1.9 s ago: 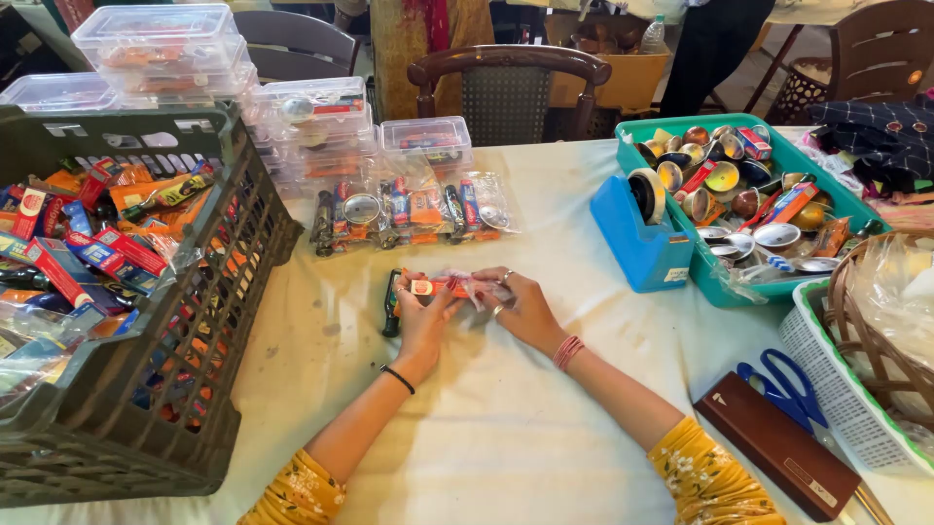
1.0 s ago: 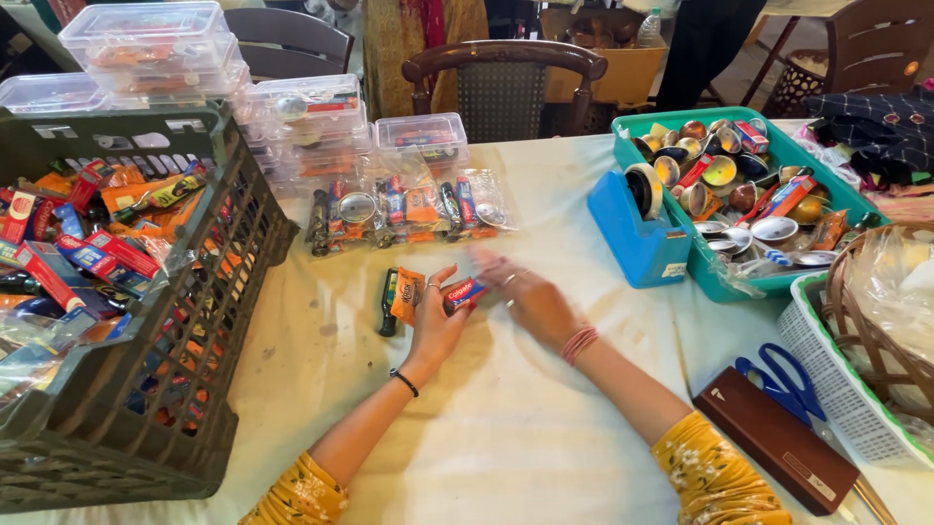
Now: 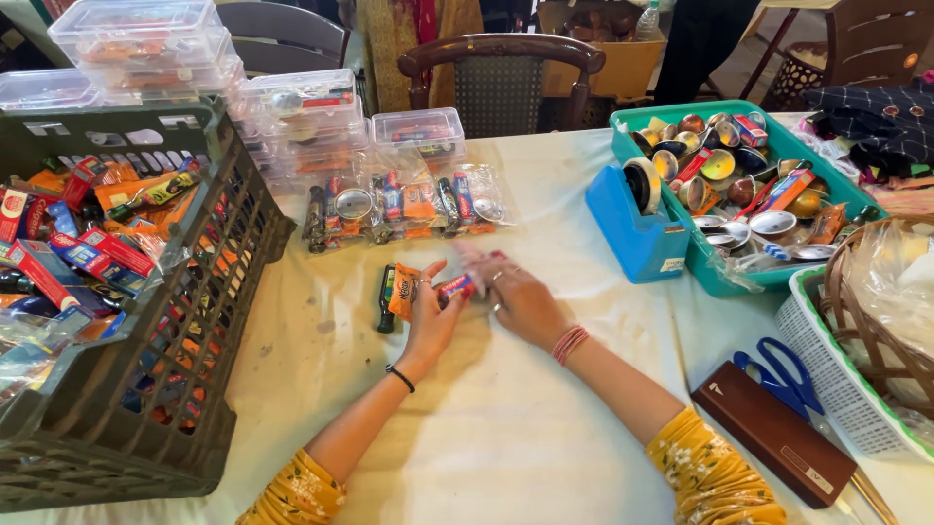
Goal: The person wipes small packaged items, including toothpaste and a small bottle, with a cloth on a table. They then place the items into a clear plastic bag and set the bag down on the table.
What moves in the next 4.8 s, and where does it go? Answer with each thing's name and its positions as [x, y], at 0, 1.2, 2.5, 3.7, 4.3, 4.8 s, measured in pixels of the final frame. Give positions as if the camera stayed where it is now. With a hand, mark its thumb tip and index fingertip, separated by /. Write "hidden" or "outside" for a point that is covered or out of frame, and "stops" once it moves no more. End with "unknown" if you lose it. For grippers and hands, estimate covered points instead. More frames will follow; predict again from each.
small red and blue toothpaste box: [457, 287] [469, 268] [483, 257] [495, 260] [496, 267] [494, 272]
small pink cloth: [471, 262] [526, 228] [463, 262] [481, 259] [490, 263] [495, 264]
left hand: [462, 294]/[445, 263] [449, 277]/[458, 284] [472, 290]/[469, 285] [478, 293]/[472, 284] [487, 303]/[469, 275] [488, 306]/[477, 271]
right hand: [496, 292]/[479, 276] [533, 250]/[528, 239] [490, 283]/[485, 252] [497, 271]/[496, 272] [507, 259]/[497, 265] [503, 265]/[506, 280]

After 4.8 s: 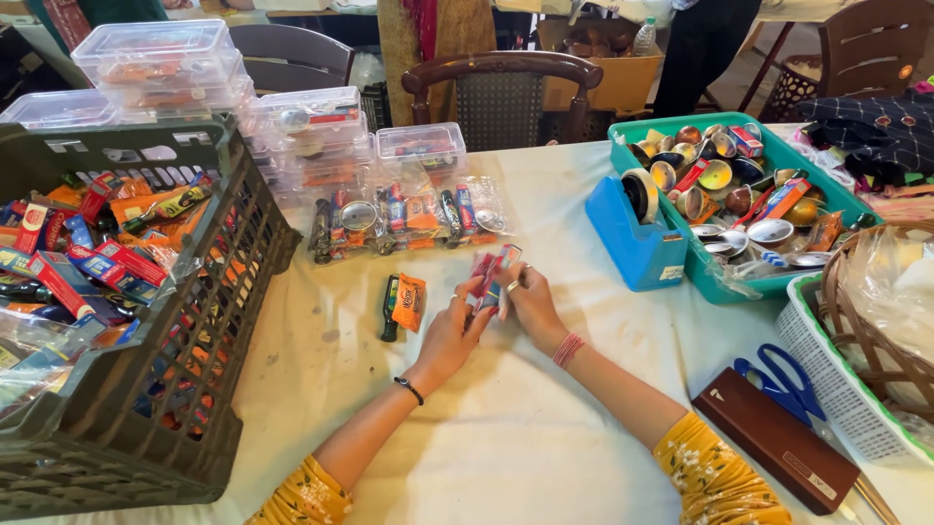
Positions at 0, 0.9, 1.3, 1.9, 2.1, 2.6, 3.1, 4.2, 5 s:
small red and blue toothpaste box: [495, 279] [501, 280] [490, 273] [491, 277] [498, 290] [502, 289] [495, 277] [607, 288] [589, 266]
orange sachet: [409, 300] [409, 300] [409, 300] [409, 300] [409, 300] [409, 300] [409, 300] [408, 298] [466, 292]
small pink cloth: [496, 271] [491, 267] [492, 281] [492, 278] [514, 263] [524, 253] [499, 270] [596, 239] [499, 265]
left hand: [489, 312]/[478, 278] [495, 319]/[489, 279] [487, 317]/[478, 283] [486, 314]/[475, 293] [499, 317]/[483, 308] [497, 315]/[480, 321] [481, 307]/[481, 323] [474, 316]/[468, 302] [462, 289]/[468, 287]
right hand: [504, 272]/[507, 287] [512, 260]/[502, 270] [497, 273]/[488, 277] [502, 267]/[494, 285] [534, 246]/[519, 272] [539, 239]/[531, 260] [506, 262]/[501, 279] [594, 241]/[605, 247] [500, 275]/[496, 260]

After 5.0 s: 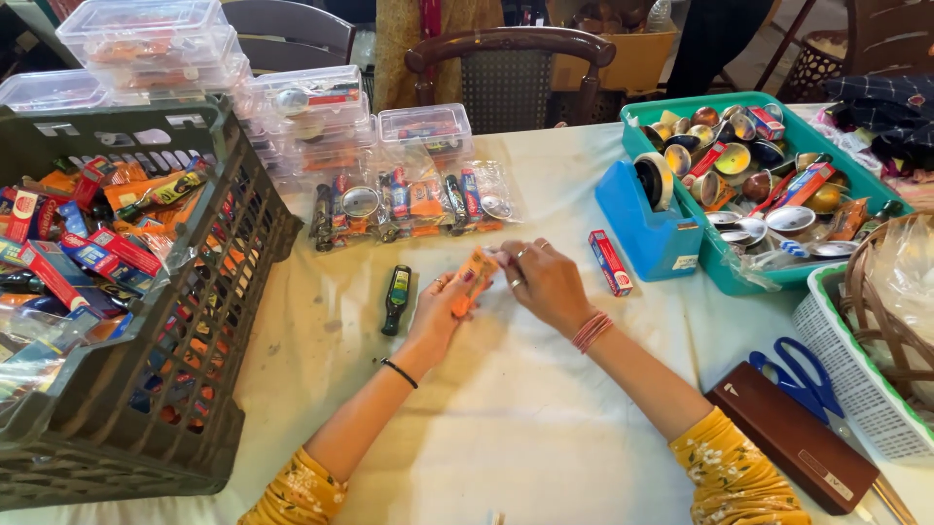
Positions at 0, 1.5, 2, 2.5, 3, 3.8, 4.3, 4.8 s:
orange sachet: [471, 281] [467, 290] [460, 298] [477, 282] [458, 301] [461, 314] stops
small pink cloth: [505, 255] [485, 267] [473, 278] [454, 297] [473, 277] [475, 278] [473, 295] [472, 279]
left hand: [467, 279]/[473, 277] [440, 266]/[481, 261] [432, 268]/[477, 261] stops
right hand: [507, 265]/[502, 250] [486, 314]/[482, 266] [475, 342]/[476, 281] [468, 356]/[454, 301] [477, 325]/[475, 276] [470, 347]/[468, 291] [476, 354]/[459, 314] [466, 358]/[458, 291]

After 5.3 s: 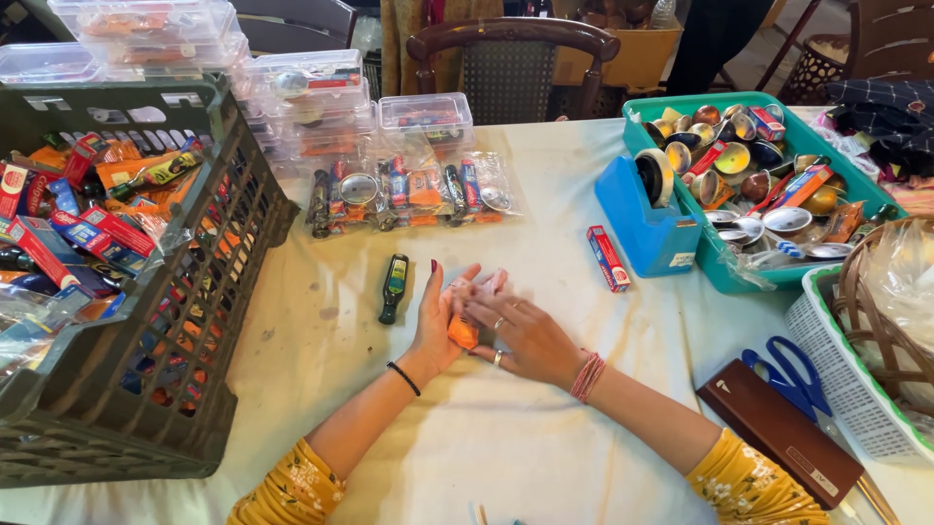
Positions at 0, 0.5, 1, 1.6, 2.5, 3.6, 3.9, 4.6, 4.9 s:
orange sachet: [464, 322] [469, 290] [472, 285] [478, 270] [511, 303] [484, 295] [472, 309] [462, 308] [475, 275]
small pink cloth: [477, 290] [475, 296] [467, 301] [487, 278] [538, 280] [498, 266] [495, 267] [490, 273] [485, 280]
left hand: [432, 264]/[480, 266] [430, 264]/[477, 263] [423, 266]/[469, 262] [432, 263]/[481, 260] [500, 302]/[501, 289] [481, 296]/[478, 277] [471, 298]/[483, 260] [448, 268]/[487, 261] [434, 262]/[480, 262]
right hand: [477, 355]/[466, 306] [476, 343]/[466, 311] [474, 355]/[462, 316] [487, 335]/[473, 294] [531, 277]/[520, 276] [494, 315]/[495, 262] [487, 329]/[486, 270] [479, 336]/[482, 274] [474, 353]/[467, 289]

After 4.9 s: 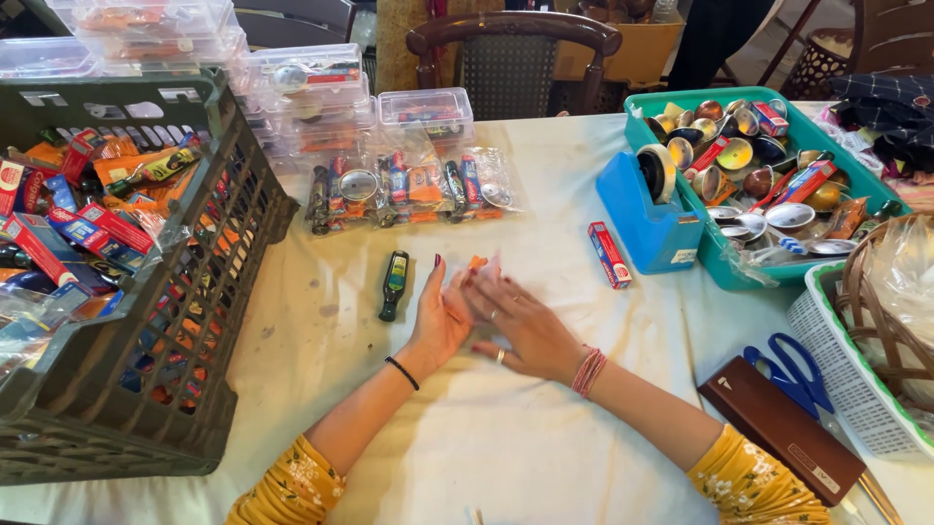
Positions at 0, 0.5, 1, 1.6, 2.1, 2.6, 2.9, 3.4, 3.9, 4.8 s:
orange sachet: [474, 271] [474, 270] [474, 273] [472, 273] [468, 296] [468, 298] [471, 298] [470, 289] [472, 289] [479, 275]
small pink cloth: [485, 276] [478, 286] [474, 286] [483, 281] [504, 267] [500, 265] [503, 267] [490, 278] [498, 275] [483, 288]
right hand: [473, 349]/[466, 285] [475, 351]/[466, 306] [471, 353]/[459, 304] [477, 343]/[463, 308] [483, 321]/[476, 268] [480, 329]/[475, 273] [485, 320]/[486, 270] [478, 339]/[471, 286] [481, 331]/[475, 286] [476, 348]/[457, 308]

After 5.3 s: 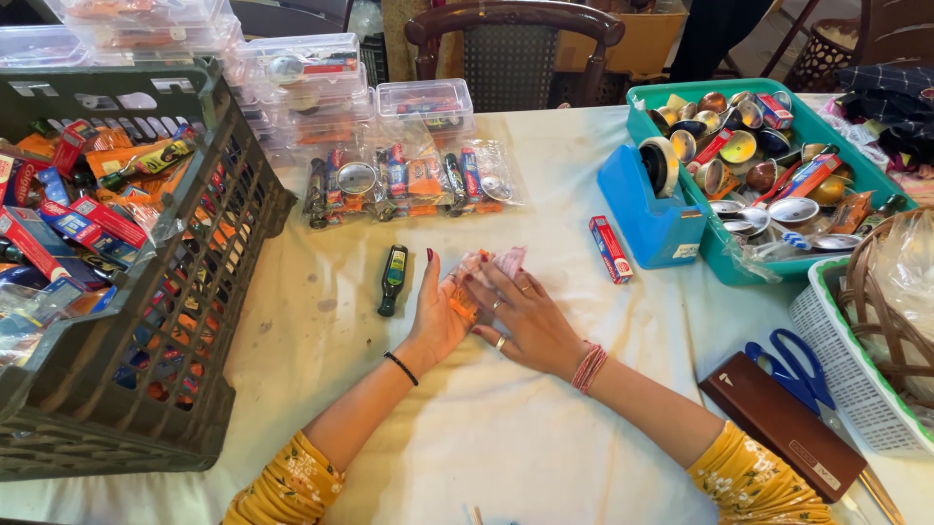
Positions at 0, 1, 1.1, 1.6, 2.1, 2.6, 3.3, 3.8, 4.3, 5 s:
orange sachet: [466, 296] [465, 299] [470, 293] [474, 284] [477, 286] [473, 292] [486, 282] [503, 272] [494, 259] [476, 282]
small pink cloth: [499, 264] [499, 265] [506, 258] [494, 293] [515, 274] [509, 266] [505, 275] [535, 285] [512, 268] [504, 253]
left hand: [428, 252]/[483, 256] [434, 254]/[483, 253] [431, 255]/[482, 260] [420, 252]/[476, 254] [434, 253]/[486, 258] [439, 257]/[484, 261] [452, 264]/[483, 254] [490, 287]/[490, 279] [479, 283]/[488, 276] [435, 256]/[487, 254]
right hand: [476, 331]/[467, 277] [474, 333]/[464, 278] [480, 320]/[481, 262] [485, 327]/[477, 303] [494, 313]/[501, 258] [484, 321]/[492, 262] [504, 316]/[488, 270] [530, 270]/[528, 265] [490, 320]/[481, 280] [482, 322]/[487, 256]

